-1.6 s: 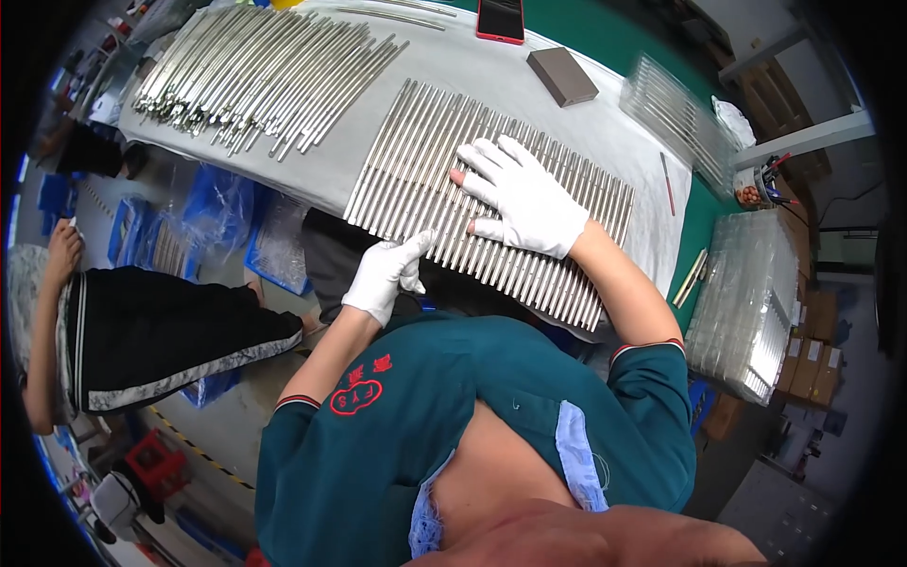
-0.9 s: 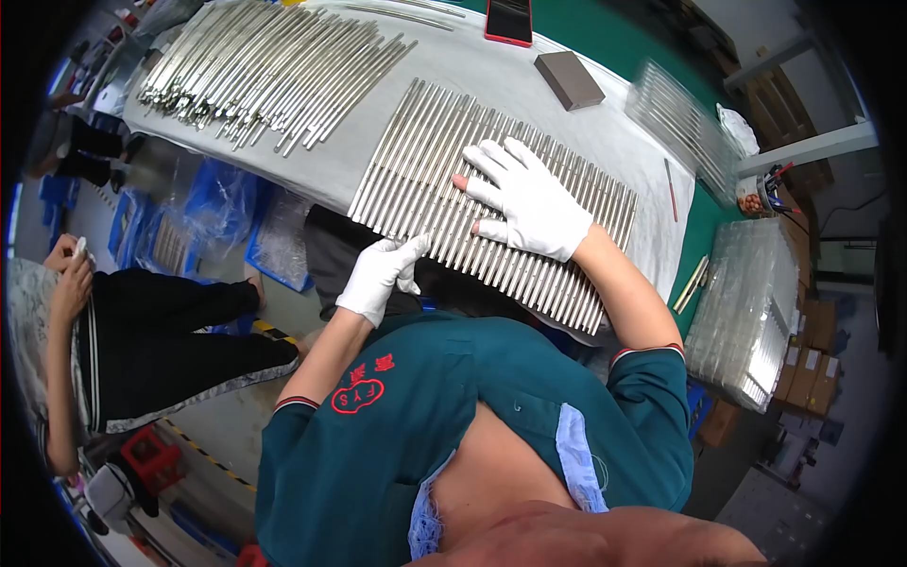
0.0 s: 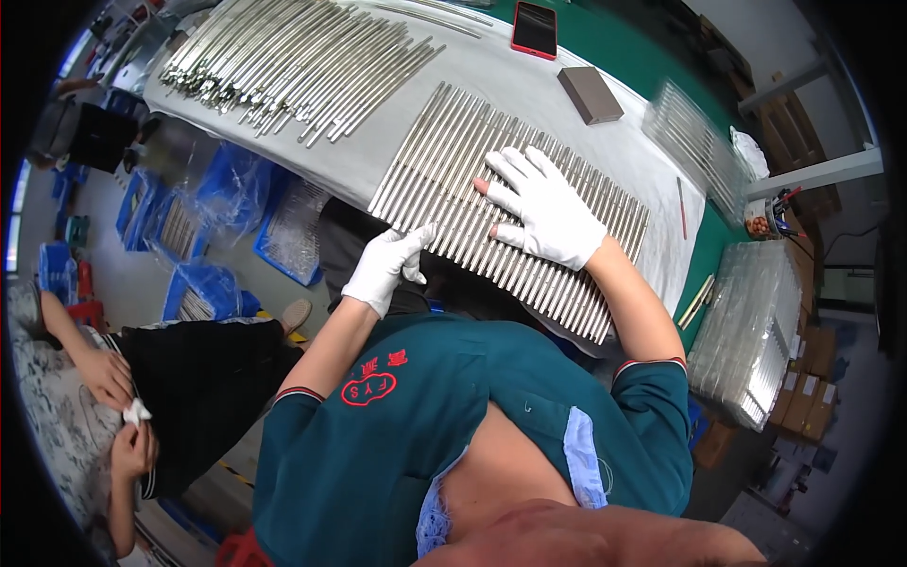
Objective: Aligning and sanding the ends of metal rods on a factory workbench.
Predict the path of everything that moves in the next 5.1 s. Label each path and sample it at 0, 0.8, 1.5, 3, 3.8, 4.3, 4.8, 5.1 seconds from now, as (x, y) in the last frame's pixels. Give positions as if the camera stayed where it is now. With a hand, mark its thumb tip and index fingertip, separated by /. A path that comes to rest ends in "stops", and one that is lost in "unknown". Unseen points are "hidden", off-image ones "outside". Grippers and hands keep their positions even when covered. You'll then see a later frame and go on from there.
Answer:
small batch of metal rods: (421, 159) (423, 159) (421, 159) (421, 160) (397, 185) (419, 158) stops
left hand: (430, 227)/(422, 238) (414, 220)/(413, 235) (405, 210)/(400, 227) (415, 225)/(404, 258) (486, 74)/(474, 95) (404, 227)/(404, 260) (409, 209)/(407, 228) (402, 214)/(400, 226)

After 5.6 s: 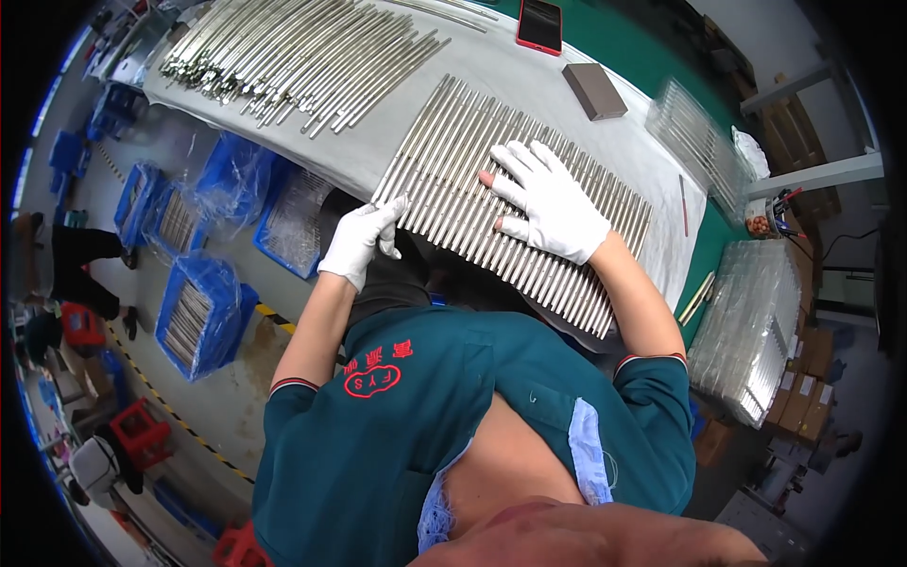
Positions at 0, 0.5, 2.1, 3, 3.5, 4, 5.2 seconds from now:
left hand: (401, 201)/(399, 216) (404, 205)/(404, 217) (391, 186)/(385, 211) (390, 185)/(385, 209) (383, 184)/(380, 208) (363, 198)/(394, 241) (394, 287)/(399, 279)
right hand: (495, 223)/(486, 172) (442, 163)/(433, 133) (409, 134)/(414, 119) (411, 131)/(415, 120) (409, 131)/(414, 120) (439, 112)/(436, 85) (675, 158)/(664, 139)

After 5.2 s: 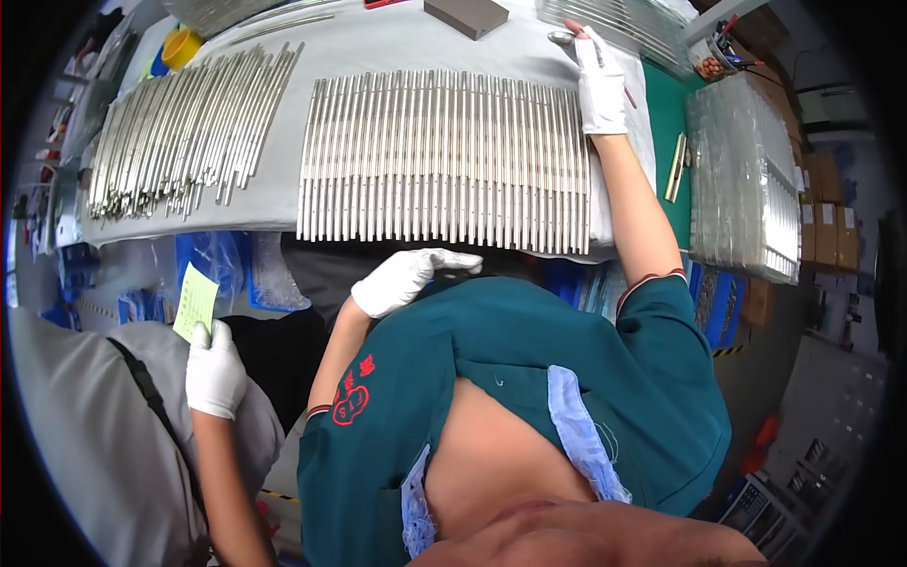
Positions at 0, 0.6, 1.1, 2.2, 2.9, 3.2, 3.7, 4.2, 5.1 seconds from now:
batch of aligned metal rods: (527, 164) (527, 164) (527, 164) (527, 164) (502, 163) (496, 165) (496, 165) (514, 168) (540, 161)
left hand: (367, 292)/(373, 280) (415, 223)/(469, 250) (489, 274)/(508, 264) (266, 197)/(268, 178) (312, 158)/(310, 148) (311, 160)/(310, 148) (307, 164)/(306, 155) (302, 159)/(301, 145) (284, 165)/(286, 150)
right hand: (582, 34)/(564, 21) (591, 33)/(578, 17) (582, 28)/(571, 14) (575, 69)/(560, 43) (470, 172)/(441, 117) (341, 173)/(319, 123) (320, 195)/(288, 132) (471, 182)/(449, 115) (502, 225)/(481, 156)

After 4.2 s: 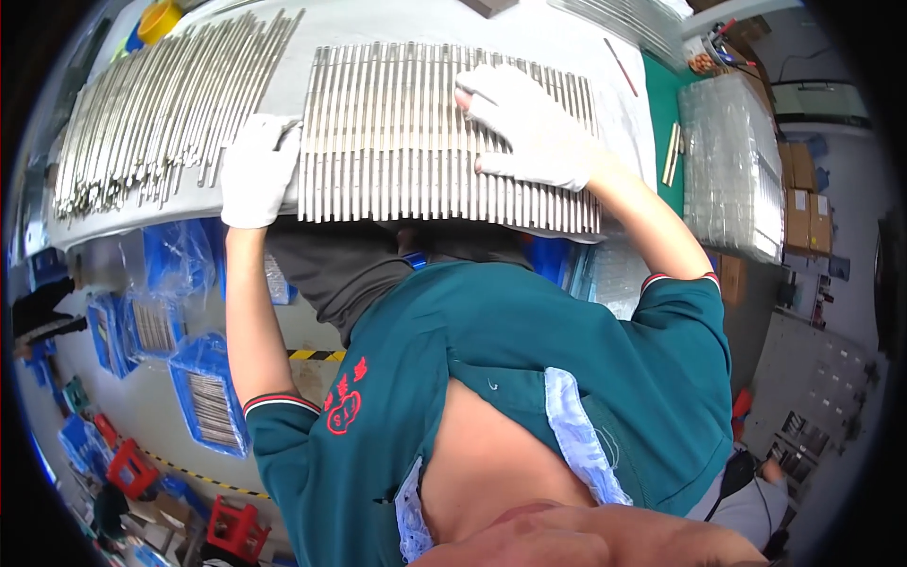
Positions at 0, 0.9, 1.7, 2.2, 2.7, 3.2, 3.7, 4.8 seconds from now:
batch of aligned metal rods: (539, 147) (560, 142) (565, 142) (566, 142) (571, 145) stops
left hand: (293, 136)/(291, 121) (269, 144)/(272, 127) (272, 145)/(274, 130) (268, 145)/(269, 131) (270, 142)/(271, 128) (265, 140)/(265, 128) stops
right hand: (480, 160)/(460, 92) (513, 205)/(491, 135) (520, 197)/(499, 133) (523, 202)/(499, 144) (527, 193)/(505, 133) (511, 141)/(487, 96) (504, 141)/(479, 94) (503, 162)/(482, 97)

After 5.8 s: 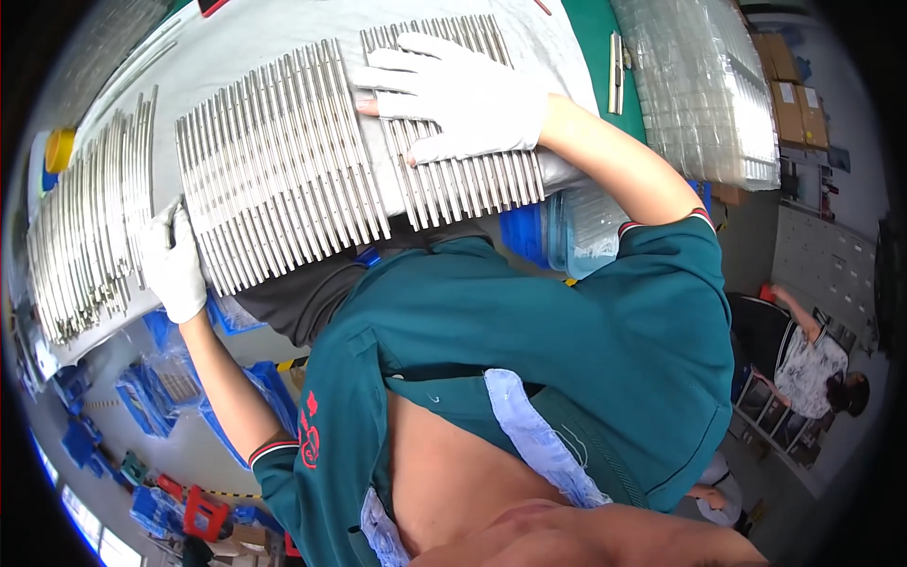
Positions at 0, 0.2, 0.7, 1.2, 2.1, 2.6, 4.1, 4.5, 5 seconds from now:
batch of aligned metal rods: (453, 120) (459, 120) (468, 118) (468, 117) (472, 117) (471, 119) (480, 118) (484, 117) (488, 116)
right hand: (407, 154)/(362, 99) (420, 146)/(374, 96) (436, 140)/(390, 92) (433, 144)/(388, 95) (438, 140)/(395, 91) (428, 146)/(374, 93) (448, 144)/(403, 91) (453, 142)/(408, 89) (446, 151)/(395, 94)

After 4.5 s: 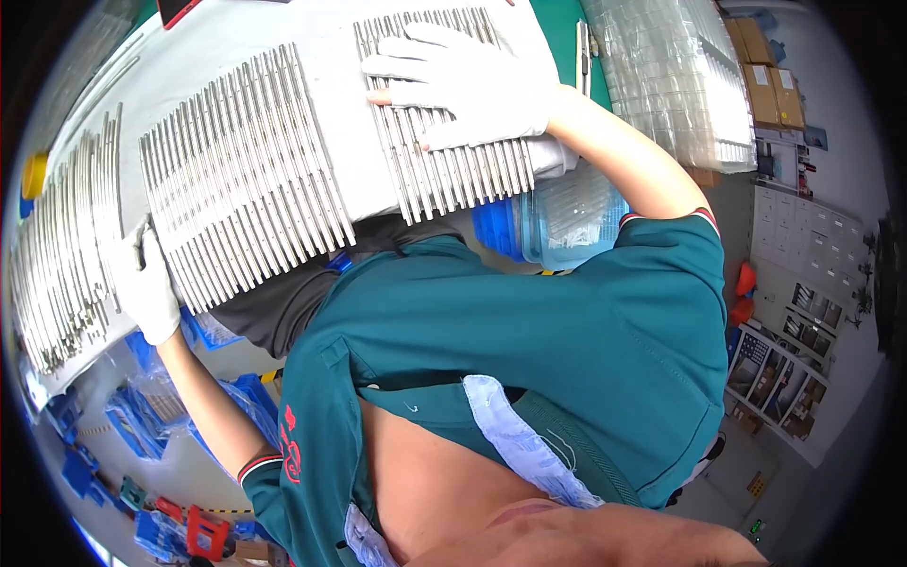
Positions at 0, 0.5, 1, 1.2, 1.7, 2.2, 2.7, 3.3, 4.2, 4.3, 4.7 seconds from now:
batch of aligned metal rods: (446, 113) (450, 112) (459, 111) (462, 110) (465, 108) (480, 107) (475, 97) stops
left hand: (144, 233)/(140, 220) (146, 233)/(141, 221) (146, 234)/(142, 220) (146, 232)/(143, 221) (149, 232)/(145, 218) (159, 224)/(152, 210) (165, 226)/(158, 213) (164, 225)/(158, 215) (161, 221)/(154, 208) stops
right hand: (416, 140)/(369, 90) (409, 150)/(356, 96) (427, 142)/(380, 92) (433, 143)/(383, 91) (412, 119)/(369, 67) (439, 121)/(388, 70) (279, 237)/(213, 203) (291, 257)/(221, 206) (238, 181)/(186, 151) (229, 167)/(180, 139) unknown

